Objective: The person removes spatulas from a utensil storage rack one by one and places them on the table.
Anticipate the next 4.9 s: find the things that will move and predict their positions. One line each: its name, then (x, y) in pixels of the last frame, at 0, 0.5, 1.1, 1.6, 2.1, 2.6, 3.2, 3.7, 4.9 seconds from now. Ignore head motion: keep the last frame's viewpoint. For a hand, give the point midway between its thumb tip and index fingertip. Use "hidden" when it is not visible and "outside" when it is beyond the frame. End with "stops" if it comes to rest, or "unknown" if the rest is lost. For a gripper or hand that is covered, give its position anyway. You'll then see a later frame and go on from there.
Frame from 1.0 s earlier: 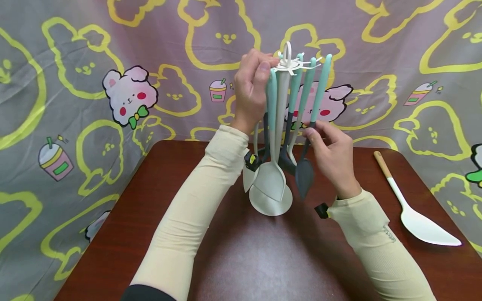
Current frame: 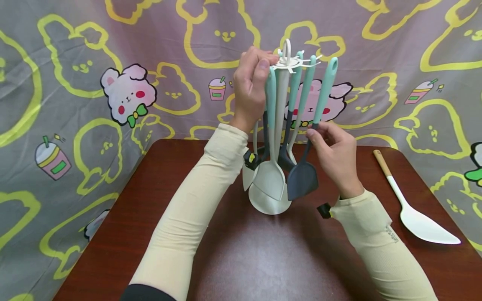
dark gray spatula with mint handle: (312, 135) (312, 137) (317, 138) (323, 139) (330, 145) (338, 157) (341, 170) (348, 178) (355, 181)
right hand: (309, 130) (308, 130) (314, 130) (321, 127) (328, 131) (335, 144) (337, 158) (345, 170) (356, 179)

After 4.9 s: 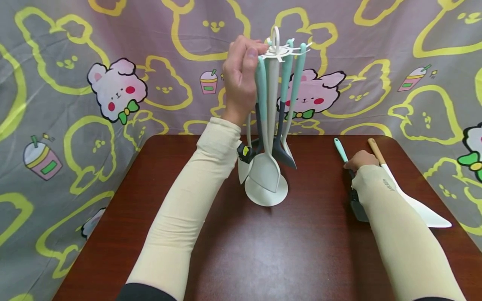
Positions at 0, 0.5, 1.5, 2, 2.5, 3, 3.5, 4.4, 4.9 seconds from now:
right hand: (350, 168) (351, 169) (353, 171) (354, 170) (355, 170) (353, 165) (339, 153) (330, 141) (323, 130)

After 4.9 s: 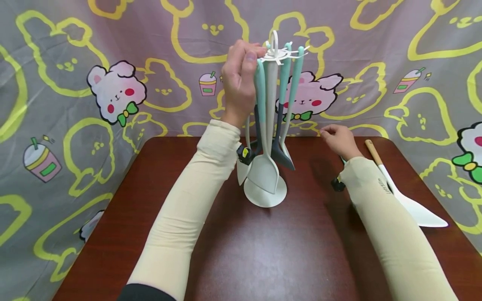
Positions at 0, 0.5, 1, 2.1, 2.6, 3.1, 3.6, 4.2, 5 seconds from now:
right hand: (321, 132) (313, 122) (305, 115) (296, 96) (290, 104) (287, 105) (289, 108) (293, 112) (292, 114)

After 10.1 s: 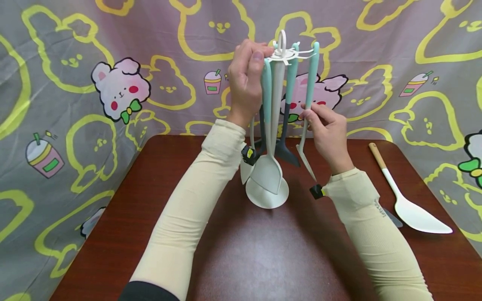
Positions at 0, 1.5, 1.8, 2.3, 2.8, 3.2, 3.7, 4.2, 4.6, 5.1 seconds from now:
white spatula with mint handle: (307, 115) (312, 116) (312, 116) (315, 118) (316, 117) (320, 119) (321, 123) (320, 130) (320, 136) (322, 151)
right hand: (303, 108) (308, 108) (309, 108) (311, 111) (312, 111) (316, 111) (318, 113) (318, 118) (317, 122) (318, 136)

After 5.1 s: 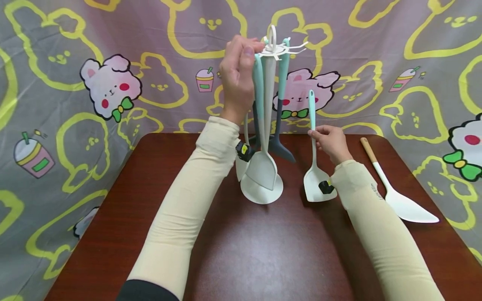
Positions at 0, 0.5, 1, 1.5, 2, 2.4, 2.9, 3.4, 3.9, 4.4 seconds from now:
white spatula with mint handle: (314, 146) (317, 155) (320, 161) (318, 169) (317, 172) stops
right hand: (310, 131) (313, 141) (316, 149) (313, 158) (311, 162) (312, 165) stops

